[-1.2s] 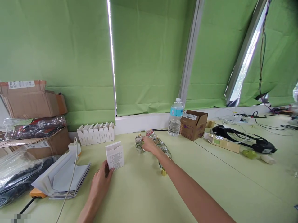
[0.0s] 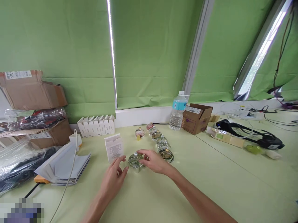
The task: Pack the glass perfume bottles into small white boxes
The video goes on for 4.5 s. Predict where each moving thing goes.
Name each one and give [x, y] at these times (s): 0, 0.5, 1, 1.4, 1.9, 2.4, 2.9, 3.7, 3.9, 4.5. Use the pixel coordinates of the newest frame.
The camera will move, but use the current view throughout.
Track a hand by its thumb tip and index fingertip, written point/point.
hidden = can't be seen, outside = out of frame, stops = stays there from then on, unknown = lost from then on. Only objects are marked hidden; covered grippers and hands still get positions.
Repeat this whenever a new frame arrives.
small silver bottle cap: [137, 165] [137, 170] [137, 170] [137, 170] [137, 170] [137, 170] [137, 170] [137, 168] [141, 153] [136, 156]
left hand: [127, 166]/[126, 159] [133, 166]/[131, 162] [132, 167]/[131, 164] [131, 167]/[131, 164] [131, 167]/[132, 163] [131, 167]/[132, 163] [131, 167]/[132, 163] [131, 166]/[131, 163] [132, 167]/[131, 164] [132, 170]/[133, 166]
right hand: [140, 161]/[136, 153] [146, 168]/[145, 166] [142, 154]/[140, 154] [136, 154]/[132, 153] [135, 155]/[130, 155] [135, 156]/[133, 156] [135, 157]/[132, 152] [139, 167]/[141, 170] [143, 155]/[139, 153] [138, 159]/[134, 155]

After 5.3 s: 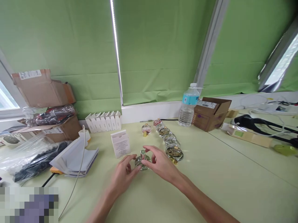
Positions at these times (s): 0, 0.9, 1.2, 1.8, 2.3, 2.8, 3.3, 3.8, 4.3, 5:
small white perfume box with green picture: [121, 144] [127, 148] [139, 156] [139, 158] [140, 159] [140, 158] [140, 157] stops
round clear glass perfume bottle: [142, 161] [145, 155] [146, 153] [141, 158] [141, 161] [141, 161] [139, 160] [138, 159] [139, 158] hidden
small silver bottle cap: [143, 152] [155, 148] [161, 153] [151, 158] [147, 162] [146, 162] [144, 160] [141, 158] [140, 156] hidden
left hand: [138, 166]/[138, 158] [123, 155]/[127, 151] [131, 164]/[138, 159] [132, 164]/[133, 153] [132, 165]/[135, 155] [132, 166]/[136, 156] [132, 167]/[136, 155] [131, 165]/[132, 155] [131, 165]/[136, 159] [130, 164]/[133, 157]
right hand: [144, 161]/[144, 148] [149, 158]/[153, 157] [152, 159]/[150, 148] [148, 163]/[143, 152] [146, 168]/[143, 160] [146, 167]/[140, 158] [145, 166]/[138, 161] [146, 166]/[140, 163] [150, 161]/[144, 160] [148, 158]/[143, 149]

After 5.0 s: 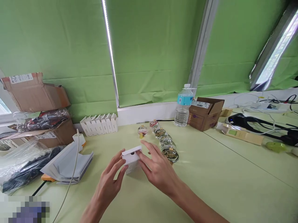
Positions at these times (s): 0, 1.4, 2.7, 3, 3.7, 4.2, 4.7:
left hand: [124, 168]/[127, 161] [124, 157]/[126, 153] unknown
right hand: [142, 161]/[136, 152] [141, 159]/[135, 148] [142, 162]/[136, 149] [142, 161]/[136, 149] [141, 163]/[136, 145] [141, 160]/[136, 145] [141, 161]/[135, 148]

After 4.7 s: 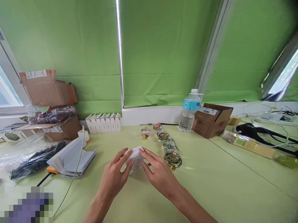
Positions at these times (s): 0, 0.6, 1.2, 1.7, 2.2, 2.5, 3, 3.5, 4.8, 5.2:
small white perfume box with green picture: [135, 160] [134, 165] [134, 164] [130, 156] [127, 133] [127, 125] [128, 121] stops
small white perfume box: [118, 122] [118, 122] [118, 122] [118, 122] [118, 122] [118, 122] [118, 122] [117, 123] [108, 145] [118, 149]
left hand: [131, 162]/[133, 152] [129, 168]/[128, 152] [132, 169]/[131, 161] [114, 151]/[116, 154] [119, 155]/[121, 160] [120, 154]/[121, 160] [120, 154]/[121, 160] [120, 154]/[121, 159] [111, 152]/[109, 149] [118, 159]/[118, 154]
right hand: [144, 163]/[138, 149] [133, 186]/[132, 155] [140, 169]/[139, 160] [133, 161]/[134, 153] [130, 137]/[132, 134] [129, 128]/[131, 126] [127, 127]/[128, 126] [119, 126]/[121, 118] [105, 145]/[106, 149] [127, 158]/[131, 167]

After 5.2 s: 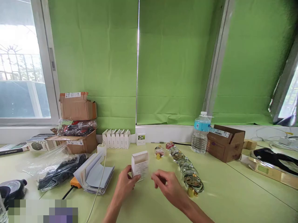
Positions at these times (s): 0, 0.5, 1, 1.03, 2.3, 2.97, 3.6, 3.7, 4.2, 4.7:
small white perfume box: [140, 166] [155, 178] stops
white folded paper insert: hidden hidden hidden hidden [96, 157] [125, 165] [152, 176] [156, 174] [159, 173] [171, 158]
left hand: [140, 176]/[138, 171] [152, 192]/[151, 185] [137, 180]/[139, 167] [134, 175]/[137, 166] [96, 161]/[87, 152] [123, 163]/[97, 156] [128, 168]/[142, 165] [127, 169]/[145, 171] [151, 174]/[141, 159] [151, 178]/[147, 169]
right hand: [152, 175]/[155, 185] [151, 219]/outside outside outside outside [151, 220]/[144, 203] [164, 183]/[158, 184] [166, 180]/[158, 176] [171, 174]/[163, 168] [181, 163]/[177, 156]

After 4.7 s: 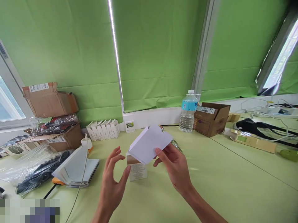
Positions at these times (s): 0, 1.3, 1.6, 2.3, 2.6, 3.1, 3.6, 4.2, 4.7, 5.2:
small white perfume box: [137, 169] [142, 176] [142, 177] [141, 175] [141, 174] [138, 170] [122, 156] [122, 154] stops
white folded paper insert: [149, 144] [144, 155] [141, 160] [139, 164] [138, 164] [136, 162] [120, 148] [121, 145] stops
left hand: [128, 167]/[125, 159] [134, 172]/[132, 161] [135, 172]/[133, 159] [135, 173]/[132, 161] [134, 172]/[130, 161] [137, 177]/[136, 166] [120, 163]/[119, 156] [120, 162]/[117, 152] [120, 158]/[113, 151] [115, 156]/[110, 149]
right hand: [157, 149]/[156, 142] [152, 155]/[150, 143] [155, 154]/[152, 143] [148, 163]/[145, 163] [147, 166]/[144, 169] [144, 172]/[138, 163] [145, 170]/[141, 165] [142, 140]/[153, 131] [144, 138]/[150, 132] [141, 135]/[151, 130]

